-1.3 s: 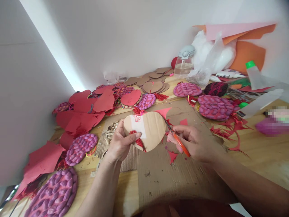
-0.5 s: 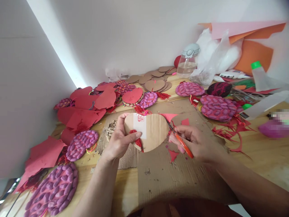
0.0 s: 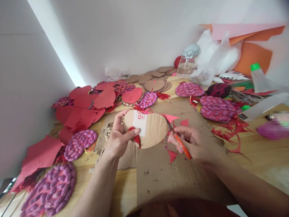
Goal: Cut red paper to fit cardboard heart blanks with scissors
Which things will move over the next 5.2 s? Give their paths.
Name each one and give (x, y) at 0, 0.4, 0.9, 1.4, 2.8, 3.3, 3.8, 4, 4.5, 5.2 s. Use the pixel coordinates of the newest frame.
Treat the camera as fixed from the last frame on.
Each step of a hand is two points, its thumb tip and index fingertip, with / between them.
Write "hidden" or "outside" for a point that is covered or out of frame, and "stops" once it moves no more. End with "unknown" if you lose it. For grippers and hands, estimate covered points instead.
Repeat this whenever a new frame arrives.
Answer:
cardboard heart with red paper and tassel: (146, 128) (146, 128) (145, 127) (144, 128) hidden hidden (150, 135) (153, 135) (161, 117) (164, 113)
orange-handled scissors: (177, 137) (177, 137) (176, 138) (178, 143) (179, 146) (178, 146) (178, 134) (178, 134) (187, 121) (189, 117)
right hand: (166, 138)/(179, 145) (168, 136)/(180, 146) (168, 138)/(181, 148) (166, 141)/(183, 148) (170, 148)/(184, 152) (170, 149)/(181, 153) (167, 142)/(171, 139) (165, 140)/(171, 139) (173, 128)/(178, 126) (178, 119)/(184, 121)

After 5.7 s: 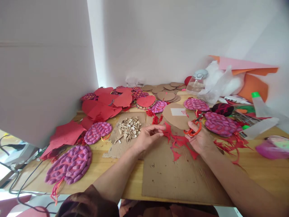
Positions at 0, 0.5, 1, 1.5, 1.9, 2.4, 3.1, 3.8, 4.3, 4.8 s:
cardboard heart with red paper and tassel: (177, 116) (174, 117) (169, 120) (165, 123) (161, 125) (161, 130) (156, 122) (154, 122) (156, 124) (157, 125)
orange-handled scissors: (196, 124) (193, 125) (188, 128) (184, 130) (180, 133) (191, 125) (181, 134) (157, 137) (151, 144) (166, 147)
left hand: (165, 134)/(165, 128) (164, 132)/(163, 126) (170, 143)/(166, 135) (166, 136)/(166, 128) (163, 131)/(162, 124) (163, 133)/(159, 123) (159, 128)/(157, 127) (157, 125)/(157, 128) unknown
right hand: (187, 122)/(191, 126) (184, 124)/(189, 127) (180, 128)/(183, 130) (177, 131)/(178, 131) (171, 136)/(175, 135) (181, 129)/(181, 123) (170, 133)/(170, 134) (160, 137)/(157, 138) (156, 144)/(155, 142) (164, 147)/(162, 145)

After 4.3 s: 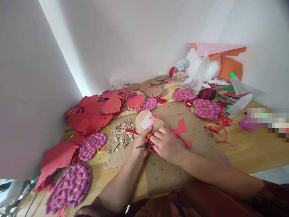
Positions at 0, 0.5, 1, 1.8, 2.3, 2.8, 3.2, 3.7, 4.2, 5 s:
cardboard heart with red paper and tassel: (149, 123) (150, 124) (152, 123) (151, 124) (152, 124) (152, 125) (152, 125) (153, 125) (154, 127) (155, 127)
orange-handled scissors: (148, 143) (162, 144) (183, 143) (176, 137) (177, 137) (177, 137) (177, 137) (177, 137) (179, 139) (179, 139)
right hand: (153, 143)/(152, 141) (160, 145)/(158, 143) (177, 149)/(179, 146) (168, 140)/(173, 142) (169, 140)/(175, 142) (169, 139)/(177, 143) (170, 137)/(179, 142) (170, 138)/(176, 144) (170, 140)/(183, 145) (171, 140)/(181, 145)

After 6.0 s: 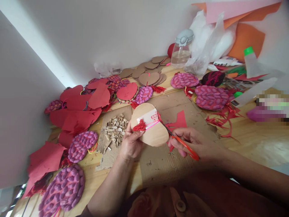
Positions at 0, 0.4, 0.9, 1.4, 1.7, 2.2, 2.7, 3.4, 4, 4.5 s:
cardboard heart with red paper and tassel: (149, 124) (150, 125) (150, 125) (150, 128) (159, 140) (149, 131) (148, 137) (149, 139) stops
orange-handled scissors: (180, 140) (180, 140) (179, 139) (189, 125) (179, 124) (184, 145) (181, 163) (179, 160) stops
left hand: (145, 130)/(136, 115) (146, 130)/(137, 115) (146, 130)/(137, 116) (146, 133)/(140, 118) (154, 138)/(150, 127) (143, 124)/(141, 116) (145, 128)/(145, 120) (147, 129)/(148, 122) stops
right hand: (169, 144)/(176, 149) (168, 142)/(174, 148) (168, 141)/(175, 147) (177, 132)/(185, 136) (169, 133)/(174, 130) (176, 150)/(182, 155) (180, 178)/(188, 166) (178, 174)/(183, 167) (173, 174)/(183, 167) (172, 170)/(181, 168)

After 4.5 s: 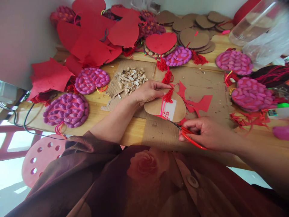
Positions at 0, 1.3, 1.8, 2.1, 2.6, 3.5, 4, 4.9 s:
cardboard heart with red paper and tassel: (166, 107) (167, 108) (168, 106) (168, 106) (168, 108) (168, 108) (168, 107) (171, 88)
orange-handled scissors: (186, 134) (183, 133) (184, 132) (184, 131) (183, 131) (182, 131) (181, 130) (190, 105)
left hand: (168, 95)/(173, 89) (169, 96)/(174, 89) (169, 93)/(174, 87) (169, 94)/(174, 88) (170, 95)/(175, 89) (169, 95)/(174, 89) (169, 95)/(174, 89) (164, 79)/(163, 70)
right hand: (178, 139)/(184, 141) (178, 138)/(184, 140) (178, 137)/(188, 139) (179, 137)/(188, 140) (177, 136)/(184, 139) (178, 134)/(183, 139) (176, 134)/(181, 138) (180, 107)/(181, 109)

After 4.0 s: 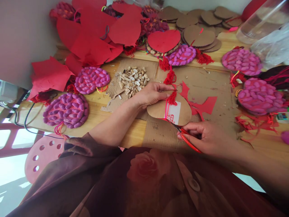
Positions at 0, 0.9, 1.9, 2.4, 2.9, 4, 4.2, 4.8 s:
cardboard heart with red paper and tassel: (170, 109) (174, 89) (172, 87) (171, 91) (190, 91) (176, 108) (174, 110) (176, 97)
orange-handled scissors: (183, 133) (193, 108) (185, 105) (214, 99) (234, 103) (210, 104) (208, 104) (207, 105)
left hand: (172, 97)/(177, 91) (166, 79)/(166, 70) (165, 75)/(161, 68) (165, 83)/(164, 72) (162, 65)/(171, 97) (181, 93)/(174, 87) (183, 98)/(175, 94) (175, 78)/(170, 73)
right hand: (178, 137)/(183, 141) (183, 110)/(184, 111) (172, 107)/(174, 107) (197, 97)/(199, 96) (205, 97)/(212, 101) (189, 101)/(194, 107) (186, 103)/(190, 108) (186, 103)/(188, 109)

